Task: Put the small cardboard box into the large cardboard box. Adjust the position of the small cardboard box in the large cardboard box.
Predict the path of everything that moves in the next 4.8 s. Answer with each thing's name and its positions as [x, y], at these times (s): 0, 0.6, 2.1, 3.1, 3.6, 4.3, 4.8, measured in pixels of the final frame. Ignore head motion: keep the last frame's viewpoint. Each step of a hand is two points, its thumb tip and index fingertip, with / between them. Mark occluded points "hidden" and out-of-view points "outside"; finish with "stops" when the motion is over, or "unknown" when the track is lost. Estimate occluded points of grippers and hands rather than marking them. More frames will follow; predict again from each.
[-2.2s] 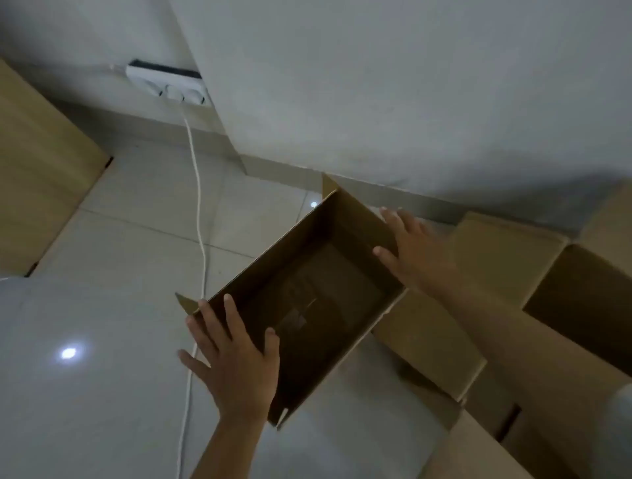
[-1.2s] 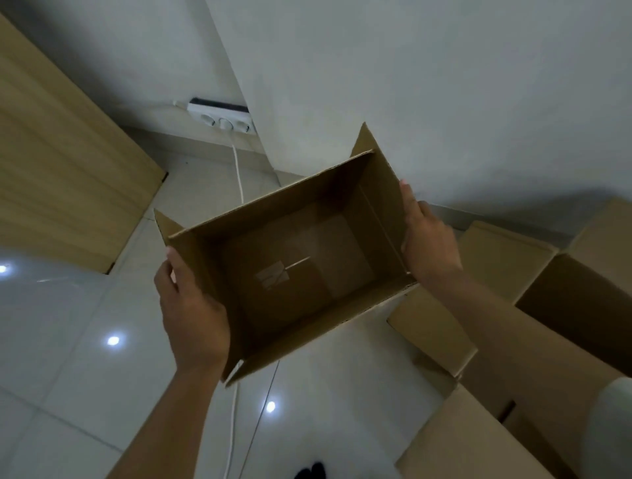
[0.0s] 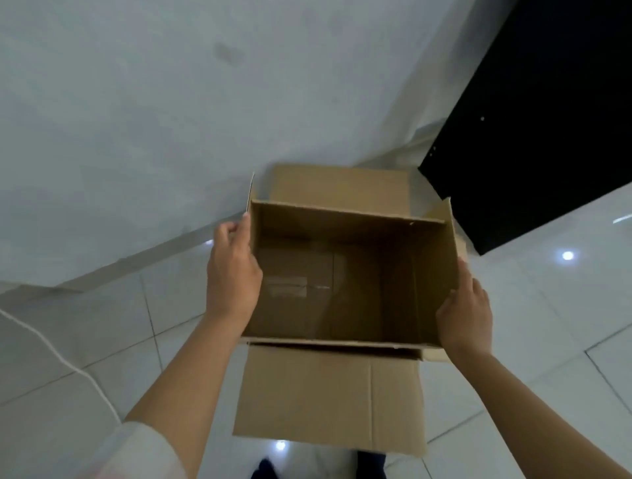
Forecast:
small cardboard box: [346, 277] [344, 302] [349, 296] [350, 243] [356, 229] stops
large cardboard box: [336, 321] [336, 321] [336, 321] [336, 321] [341, 317] [347, 303] [362, 280]
left hand: [245, 248]/[244, 210] [279, 286]/[276, 258] [307, 323]/[282, 286] [305, 330]/[280, 298] [298, 337]/[271, 305] [316, 336]/[286, 297] [347, 319]/[314, 289]
right hand: [449, 291]/[457, 255] [429, 316]/[438, 290] [363, 287]/[376, 257] [369, 291]/[386, 261] [384, 345]/[414, 322] [397, 330]/[410, 291] [425, 299]/[430, 263]

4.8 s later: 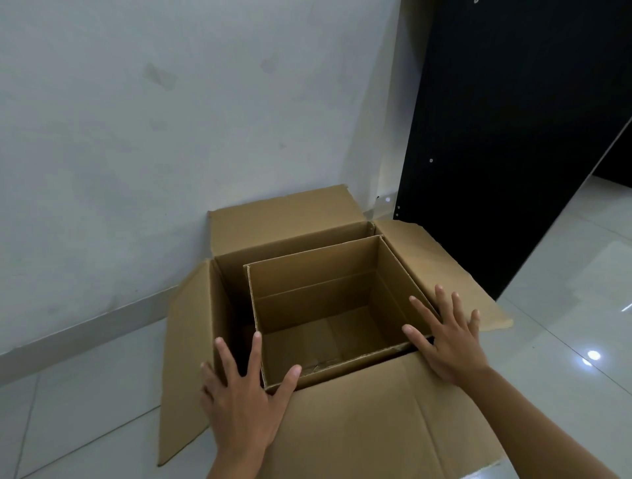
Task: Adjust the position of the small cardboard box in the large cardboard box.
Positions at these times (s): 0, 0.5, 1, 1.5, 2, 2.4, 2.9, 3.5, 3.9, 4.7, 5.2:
large cardboard box: [316, 308] [331, 288] [335, 296] [367, 278] [364, 279] [360, 282] [358, 282] [355, 280] [365, 273] [362, 241] [369, 227]
left hand: [295, 369]/[247, 330] [313, 335]/[264, 308] [297, 326]/[251, 299] [341, 299]/[291, 276] [307, 269]/[266, 263] [284, 243]/[255, 236] [263, 223]/[248, 224] [287, 278]/[251, 272] [329, 311]/[286, 306] [335, 266]/[296, 261] [346, 247]/[311, 241]
right hand: [412, 331]/[411, 293] [421, 286]/[423, 264] [409, 277]/[421, 249] [433, 253]/[444, 230] [433, 248]/[444, 224] [428, 244]/[438, 220] [428, 243]/[435, 222] [424, 236]/[434, 219] [445, 258]/[452, 238] [436, 231]/[441, 215] [436, 221]/[437, 204]

